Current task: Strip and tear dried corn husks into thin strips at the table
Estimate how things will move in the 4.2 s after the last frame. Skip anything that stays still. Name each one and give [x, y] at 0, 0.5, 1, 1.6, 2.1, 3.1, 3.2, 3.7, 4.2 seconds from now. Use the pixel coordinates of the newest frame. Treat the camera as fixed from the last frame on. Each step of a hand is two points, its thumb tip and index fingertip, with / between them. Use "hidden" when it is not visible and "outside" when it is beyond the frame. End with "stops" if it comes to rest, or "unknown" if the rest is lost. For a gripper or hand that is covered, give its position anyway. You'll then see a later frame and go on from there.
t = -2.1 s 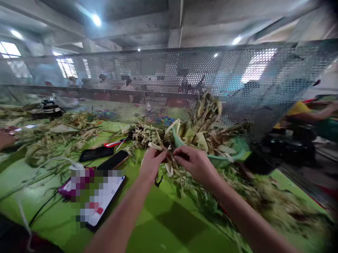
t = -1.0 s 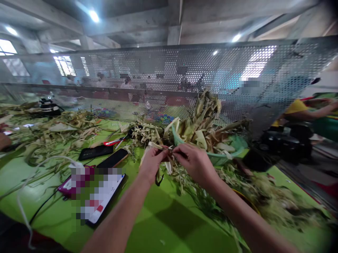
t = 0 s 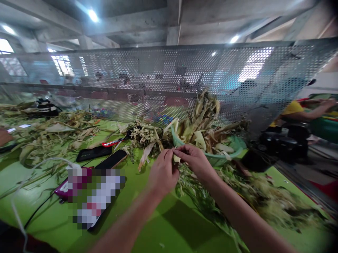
dried corn husk piece: [175, 159] [173, 158] [172, 158] [172, 158] [172, 161] [174, 172] stops
left hand: [173, 165]/[176, 149] [167, 156]/[169, 141] [164, 154]/[168, 145] [166, 150]/[168, 150] [170, 151]/[167, 153] [169, 165]/[167, 166] [170, 166]/[167, 166] [170, 167]/[166, 164] [173, 170]/[170, 166]
right hand: [175, 150]/[176, 153] [174, 151]/[177, 151] [175, 152]/[176, 152] [174, 151]/[174, 153] [173, 153]/[172, 155] [178, 173]/[176, 171] [177, 171]/[176, 170] [175, 168]/[176, 169] [171, 167]/[172, 169]

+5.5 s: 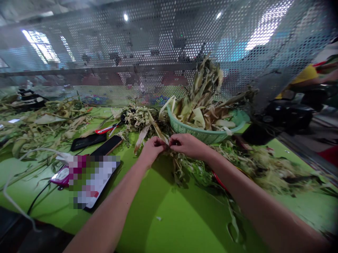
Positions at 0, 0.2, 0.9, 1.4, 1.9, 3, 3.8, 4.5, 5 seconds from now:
left hand: [167, 147]/[163, 145] [166, 148]/[163, 145] [164, 146]/[168, 144] [162, 147]/[166, 143] [163, 148]/[166, 144] [161, 145]/[166, 144] [162, 146]/[164, 146] [161, 151]/[161, 150] [167, 145]/[165, 144]

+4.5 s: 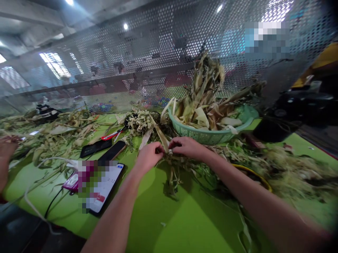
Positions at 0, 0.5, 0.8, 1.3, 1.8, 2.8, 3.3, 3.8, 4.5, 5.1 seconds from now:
left hand: [163, 154]/[164, 154] [168, 148]/[166, 147] [166, 146]/[163, 146] [164, 147]/[161, 146] [166, 151]/[166, 149] [166, 150]/[163, 147] [163, 152]/[166, 150] [166, 152]/[166, 151] [166, 146]/[164, 147] [165, 151]/[162, 147]
right hand: [174, 150]/[170, 150] [173, 147]/[171, 149] [172, 145]/[170, 147] [170, 148]/[170, 149] [168, 148]/[170, 149] [171, 149]/[167, 147] [168, 149]/[170, 151] [166, 149]/[170, 150] [169, 148]/[167, 148] [170, 148]/[168, 149]

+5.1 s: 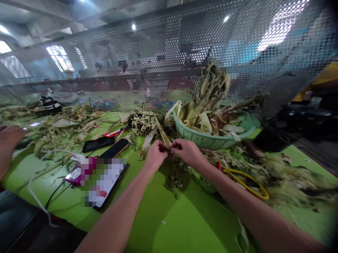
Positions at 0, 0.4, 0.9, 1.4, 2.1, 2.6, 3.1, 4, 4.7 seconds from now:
dried corn husk piece: [172, 159] [172, 159] [173, 159] [172, 160] [173, 160] [172, 158] [170, 153] [168, 150] [168, 147]
left hand: [168, 152]/[165, 148] [168, 151]/[171, 148] [168, 151]/[172, 149] [169, 150]/[169, 151] [172, 153]/[169, 150] [169, 148]/[167, 150] [165, 143]/[165, 144] [170, 143]/[167, 141] [171, 147]/[168, 146]
right hand: [173, 150]/[171, 150] [175, 150]/[172, 150] [174, 150]/[173, 151] [173, 149]/[172, 150] [172, 148]/[172, 149] [175, 148]/[174, 148] [176, 147]/[175, 148] [171, 144]/[172, 146] [173, 142]/[174, 144]

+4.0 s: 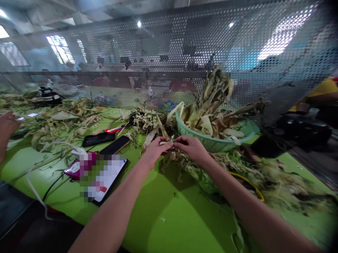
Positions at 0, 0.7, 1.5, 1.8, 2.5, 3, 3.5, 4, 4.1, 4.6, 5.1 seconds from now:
dried corn husk piece: [170, 149] [171, 146] [171, 147] [171, 147] [170, 143] [171, 143] [172, 137] [176, 132] [177, 132] [181, 135] [187, 130]
left hand: [173, 142]/[169, 141] [174, 146]/[171, 145] [175, 142]/[171, 143] [177, 146]/[174, 149] [172, 142]/[168, 138] [169, 142]/[169, 140] [174, 142]/[174, 141] [173, 139]/[174, 144] [176, 143]/[175, 147] [171, 154]/[174, 150] [177, 155]/[176, 153]
right hand: [173, 144]/[174, 145] [176, 142]/[177, 144] [175, 142]/[176, 145] [176, 143]/[178, 145] [176, 138]/[177, 139] [173, 139]/[178, 141] [175, 137]/[178, 140] [184, 131]/[187, 135] [185, 131]/[187, 135] [187, 130]/[190, 133] [195, 123]/[198, 128]

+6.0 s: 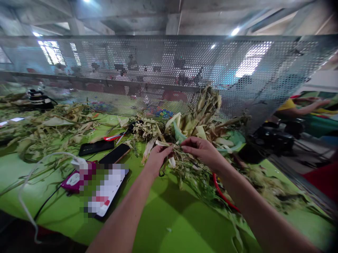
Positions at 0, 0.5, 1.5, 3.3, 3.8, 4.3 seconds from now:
dried corn husk piece: [169, 152] [169, 151] [170, 156] [161, 148] [163, 152] [165, 151]
scissors with red and yellow handles: [222, 190] [222, 190] [222, 190] [276, 198] [276, 197] [221, 187]
left hand: [175, 147]/[174, 146] [177, 148]/[175, 147] [175, 152]/[174, 149] [155, 139]/[155, 140] [166, 142]/[163, 141] [172, 145]/[169, 143]
right hand: [181, 147]/[181, 146] [177, 148]/[179, 151] [211, 165]/[207, 162] [286, 206]/[261, 184] [297, 198]/[248, 181] [224, 187]/[200, 178]

